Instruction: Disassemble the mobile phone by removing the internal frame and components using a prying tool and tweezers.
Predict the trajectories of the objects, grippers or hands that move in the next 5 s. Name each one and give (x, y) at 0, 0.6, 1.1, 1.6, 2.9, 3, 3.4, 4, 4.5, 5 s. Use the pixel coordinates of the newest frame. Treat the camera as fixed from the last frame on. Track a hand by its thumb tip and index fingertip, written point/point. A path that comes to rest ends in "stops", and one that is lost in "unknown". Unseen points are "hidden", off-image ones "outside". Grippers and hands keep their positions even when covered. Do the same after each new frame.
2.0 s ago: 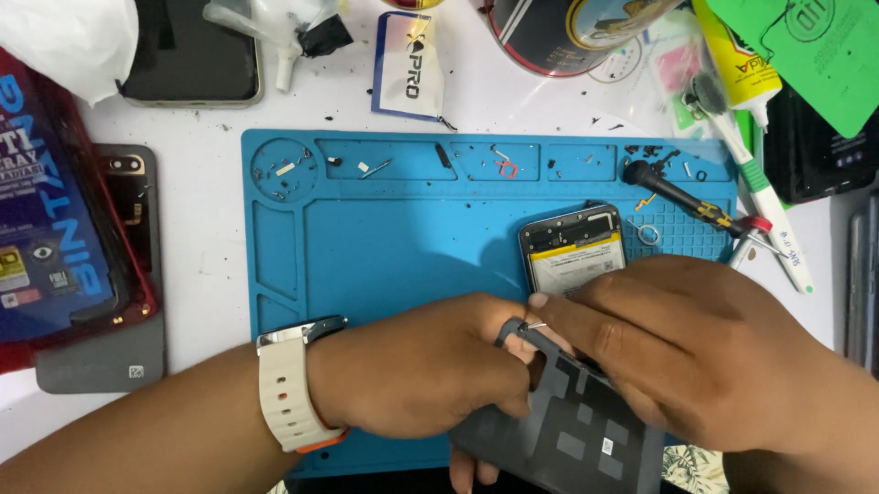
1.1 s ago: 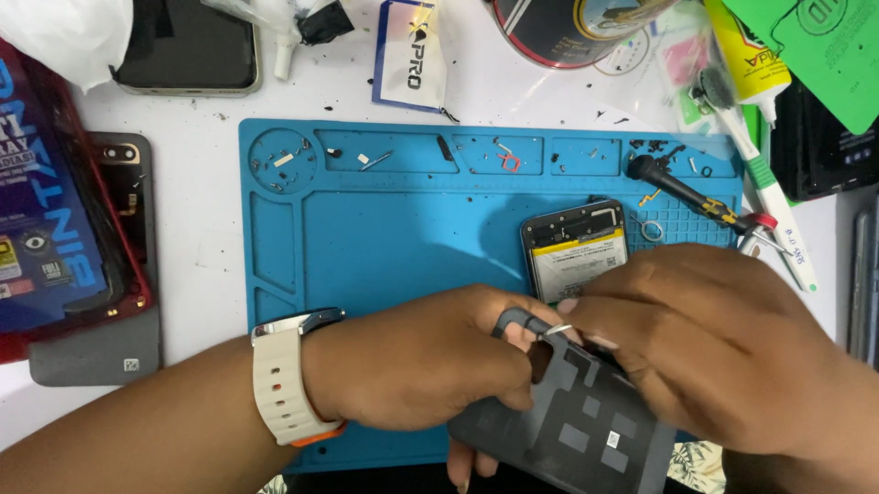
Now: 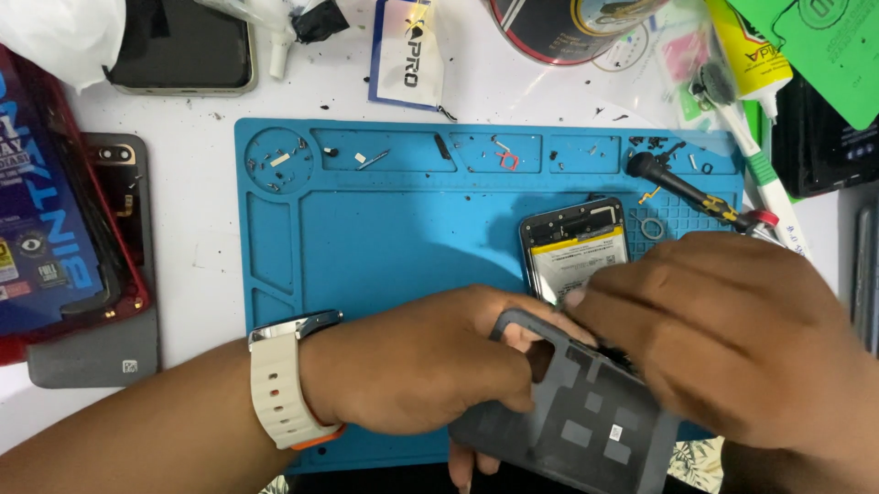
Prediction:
dark gray phone back cover: (570, 409) (611, 376) (616, 358) (618, 352) (628, 381) (629, 380) (634, 360) (627, 372) (636, 356) (625, 377)
curved metal tweezers: (549, 294) hidden hidden (747, 265) (775, 290) (770, 285) (781, 263) (769, 276) (777, 258) (758, 279)
left hand: (538, 398)/(601, 395) (553, 380)/(614, 319) (559, 364)/(612, 303) (552, 344)/(603, 276) (536, 325)/(563, 321) (551, 333)/(557, 335) (514, 309)/(577, 269) (522, 313)/(569, 299) (514, 299)/(575, 267) (529, 310)/(566, 307)
right hand: (609, 356)/(577, 303) (710, 236)/(685, 251) (742, 159)/(740, 132) (658, 278)/(656, 246) (667, 315)/(662, 273) (665, 315)/(657, 269) (674, 303)/(675, 255) (670, 306)/(663, 261) (674, 296)/(673, 248) (659, 313)/(651, 270)

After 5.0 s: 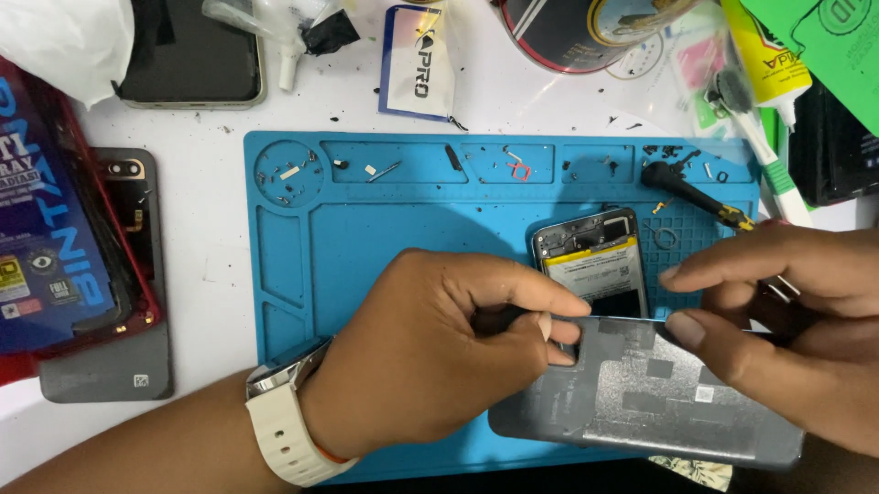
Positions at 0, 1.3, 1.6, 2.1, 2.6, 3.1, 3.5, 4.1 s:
dark gray phone back cover: (646, 388) (645, 374) (659, 379) (647, 391) (628, 396) (621, 409) (615, 416) (616, 408)
curved metal tweezers: (783, 288) (786, 278) (794, 285) (767, 300) (765, 312) (743, 329) (726, 338) (728, 311)
left hand: (548, 321)/(586, 318) (540, 305)/(585, 299) (550, 316)/(573, 319) (559, 311)/(557, 309) (487, 260)/(518, 280) (555, 357)/(588, 376) (548, 361)/(563, 380) (576, 356)/(599, 325)
right hand: (678, 321)/(670, 278) (674, 310)/(672, 269) (682, 306)/(673, 270) (656, 308)/(648, 289) (657, 317)/(643, 295) (640, 339)/(621, 316) (628, 343)/(612, 328) (632, 322)/(620, 294)

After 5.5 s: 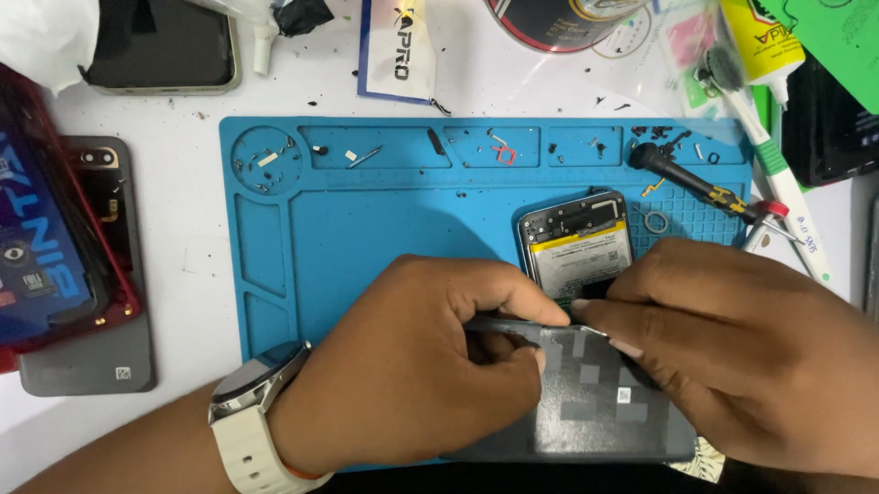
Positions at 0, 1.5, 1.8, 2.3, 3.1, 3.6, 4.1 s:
dark gray phone back cover: (573, 390) (570, 398) (572, 400) (562, 358) (500, 327) (478, 328) (478, 334)
curved metal tweezers: (596, 332) (590, 340) (584, 340) (685, 346) (595, 285) (570, 285) (553, 287)
left hand: (531, 352)/(567, 340) (534, 359)/(571, 345) (538, 360)/(575, 339) (550, 321)/(567, 272) (517, 316)/(569, 260) (504, 250)/(564, 234) (508, 257)/(553, 241)
right hand: (637, 330)/(581, 315) (626, 348)/(585, 334) (615, 349)/(579, 334) (616, 337)/(622, 325) (626, 323)/(599, 234) (617, 321)/(594, 284) (580, 306)/(587, 293)

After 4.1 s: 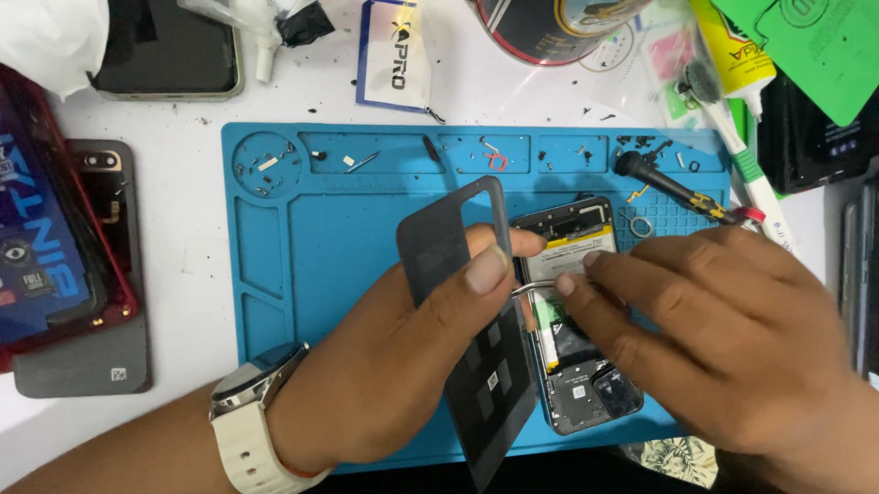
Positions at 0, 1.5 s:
dark gray phone back cover: (470, 329) (480, 370)
curved metal tweezers: (541, 285) (673, 285)
left hand: (497, 252)/(542, 243) (495, 276)/(595, 305)
right hand: (567, 303)/(573, 291) (722, 283)/(685, 262)

